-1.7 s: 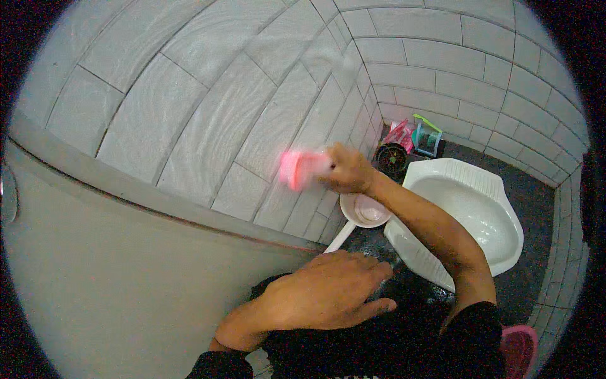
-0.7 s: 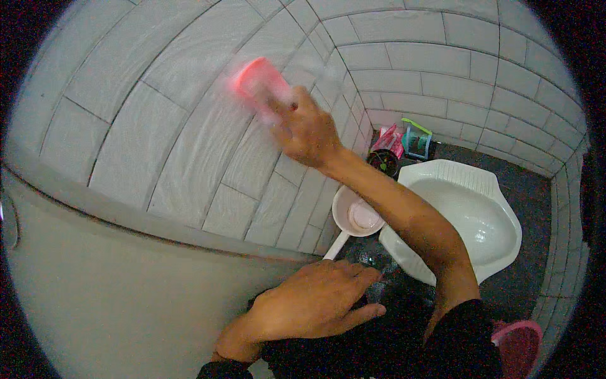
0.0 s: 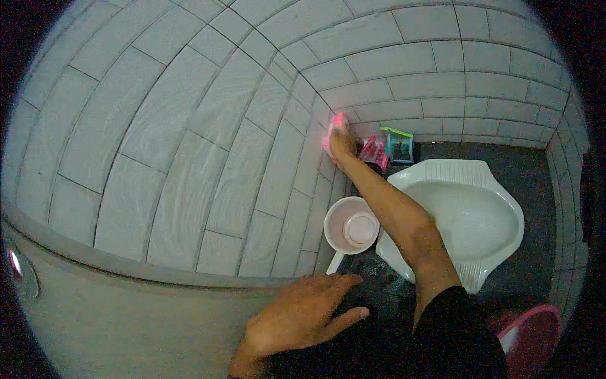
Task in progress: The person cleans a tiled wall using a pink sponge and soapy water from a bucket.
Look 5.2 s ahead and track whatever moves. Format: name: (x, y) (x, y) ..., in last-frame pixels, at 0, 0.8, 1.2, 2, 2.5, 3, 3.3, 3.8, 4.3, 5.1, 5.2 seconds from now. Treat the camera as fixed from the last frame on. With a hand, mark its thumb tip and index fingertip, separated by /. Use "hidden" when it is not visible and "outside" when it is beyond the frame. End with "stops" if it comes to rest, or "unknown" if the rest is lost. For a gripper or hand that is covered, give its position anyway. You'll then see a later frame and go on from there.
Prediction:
pink scrubbing sponge brush: (335, 131) (325, 146) (313, 118) (242, 102) (299, 104) (183, 247) (237, 130) (230, 268) (223, 217) (282, 263) (291, 271)
left hand: (366, 311)/(357, 278) (366, 302)/(356, 266) (361, 311)/(354, 273) (363, 309)/(354, 269) (357, 311)/(349, 270) (369, 320)/(363, 274) (377, 333)/(373, 285) (381, 330)/(378, 285) (309, 288)/(301, 258) (131, 278)/(143, 245) (128, 291)/(131, 257)
right hand: (332, 129)/(342, 118) (322, 152)/(329, 133) (308, 115)/(314, 107) (247, 125)/(247, 110) (297, 118)/(304, 101) (220, 242)/(197, 243) (252, 159)/(233, 137) (259, 260)/(247, 270) (259, 235)/(236, 236) (305, 254)/(290, 267) (309, 257)/(299, 272)

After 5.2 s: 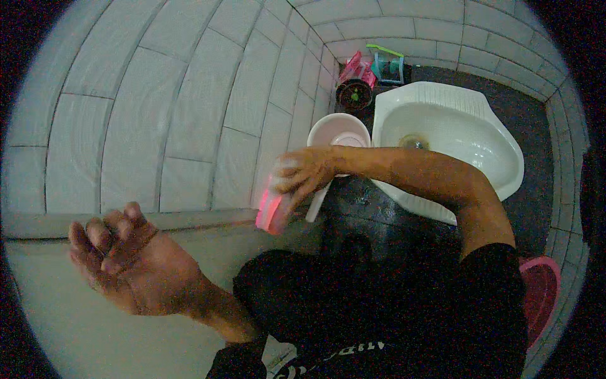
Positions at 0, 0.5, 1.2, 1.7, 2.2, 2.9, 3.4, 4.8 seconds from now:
pink scrubbing sponge brush: (276, 207) (202, 93) (300, 19) outside hidden hidden outside (506, 305)
left hand: (82, 271)/(75, 227) (77, 302)/(54, 273) (68, 279)/(44, 242) (63, 305)/(43, 251) (82, 298)/(58, 256) (91, 310)/(59, 270) (74, 239)/(74, 186) (493, 64)/(490, 46)
right hand: (296, 189)/(284, 208) (238, 119)/(221, 93) (293, 18)/(308, 2) outside outside unknown

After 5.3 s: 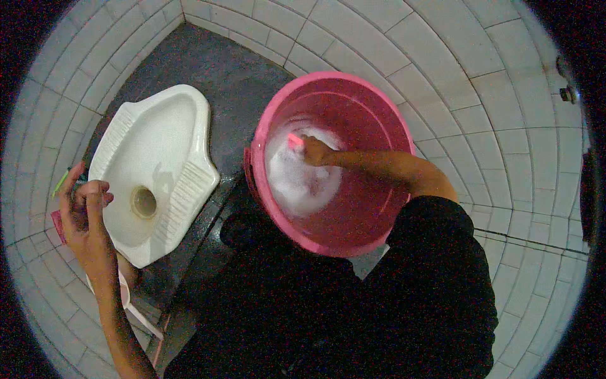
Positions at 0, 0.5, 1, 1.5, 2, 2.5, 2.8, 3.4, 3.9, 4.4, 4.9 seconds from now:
pink scrubbing sponge brush: (298, 144) (302, 181) (320, 194) (329, 192) hidden hidden hidden hidden hidden hidden hidden
left hand: (93, 183)/(85, 163) (101, 196)/(92, 172) (114, 205)/(102, 183) (115, 201)/(103, 178) (114, 195)/(102, 174) (108, 191)/(99, 170) (112, 190)/(102, 168) (111, 191)/(100, 170) (110, 187)/(99, 166) (122, 178)/(112, 155) (127, 176)/(116, 157)
right hand: (302, 157)/(302, 146) (308, 176)/(304, 164) (300, 175)/(299, 158) (304, 175)/(302, 159) (308, 170)/(300, 159) (312, 167)/(303, 150) (309, 170)/(304, 162) (321, 168)/(320, 166) stops

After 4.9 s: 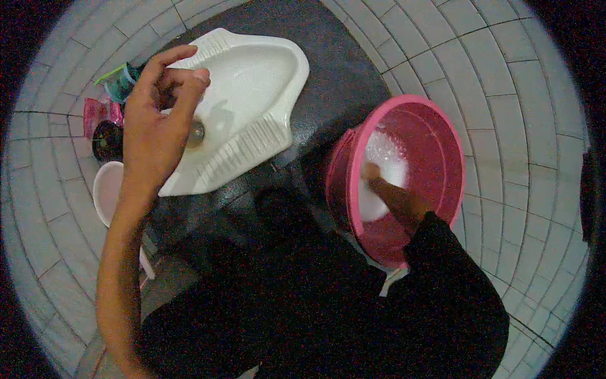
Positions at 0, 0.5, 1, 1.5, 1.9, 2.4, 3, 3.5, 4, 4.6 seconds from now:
left hand: (204, 76)/(196, 56) (222, 83)/(215, 63) (232, 117)/(230, 92) (230, 122)/(226, 99) (269, 144)/(254, 117) (257, 146)/(243, 117) (278, 147)/(259, 113) (297, 142)/(276, 102) (342, 180)/(317, 136) (372, 191)/(353, 157)
right hand: (353, 170)/(352, 165) (349, 170)/(348, 162) (345, 176)/(346, 164) (353, 182)/(355, 167) (359, 168)/(362, 152) (425, 164)/(415, 140) unknown

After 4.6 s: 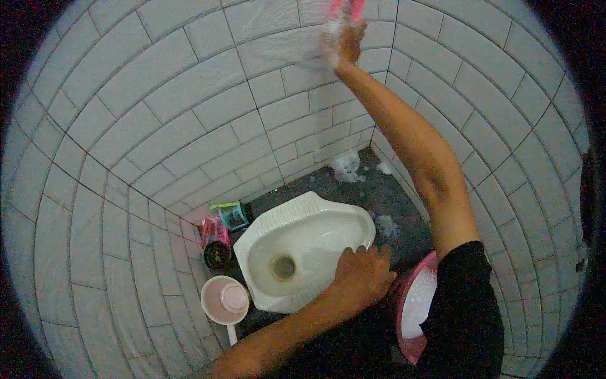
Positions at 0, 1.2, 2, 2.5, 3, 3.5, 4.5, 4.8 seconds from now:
pink scrubbing sponge brush: (347, 13) (358, 7) (221, 108) (229, 44) (284, 115) (316, 95) (326, 87) (239, 105)
left hand: (388, 276)/(377, 257) (360, 279)/(354, 250) (357, 275)/(349, 258) (351, 275)/(343, 255) (352, 276)/(344, 255) (350, 270)/(343, 246) (345, 255)/(333, 225) (348, 214)/(324, 191)
right hand: (316, 26)/(338, 18) (337, 31)/(345, 5) (246, 115)/(218, 118) (256, 63)/(225, 55) (304, 111)/(282, 116) (322, 104)/(306, 98) (309, 91)/(332, 72) (232, 121)/(240, 98)

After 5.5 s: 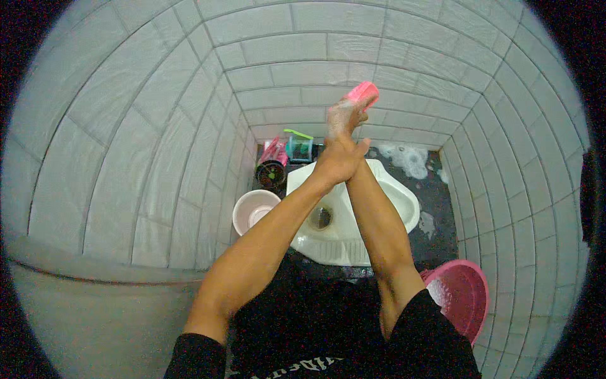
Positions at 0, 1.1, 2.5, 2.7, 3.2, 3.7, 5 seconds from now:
pink scrubbing sponge brush: (360, 99) (305, 132) (261, 101) (316, 77) (283, 108) (374, 106) (411, 130)
left hand: (367, 140)/(354, 128) (316, 120)/(294, 123) (300, 177)/(282, 151) (299, 173)/(282, 152) (325, 178)/(312, 152) (336, 189)/(323, 156) (349, 195)/(338, 165)
right hand: (350, 101)/(363, 94) (297, 126)/(295, 136) (272, 115)/(255, 101) (315, 96)/(313, 75) (288, 118)/(275, 108) (352, 110)/(373, 99) (394, 130)/(413, 127)

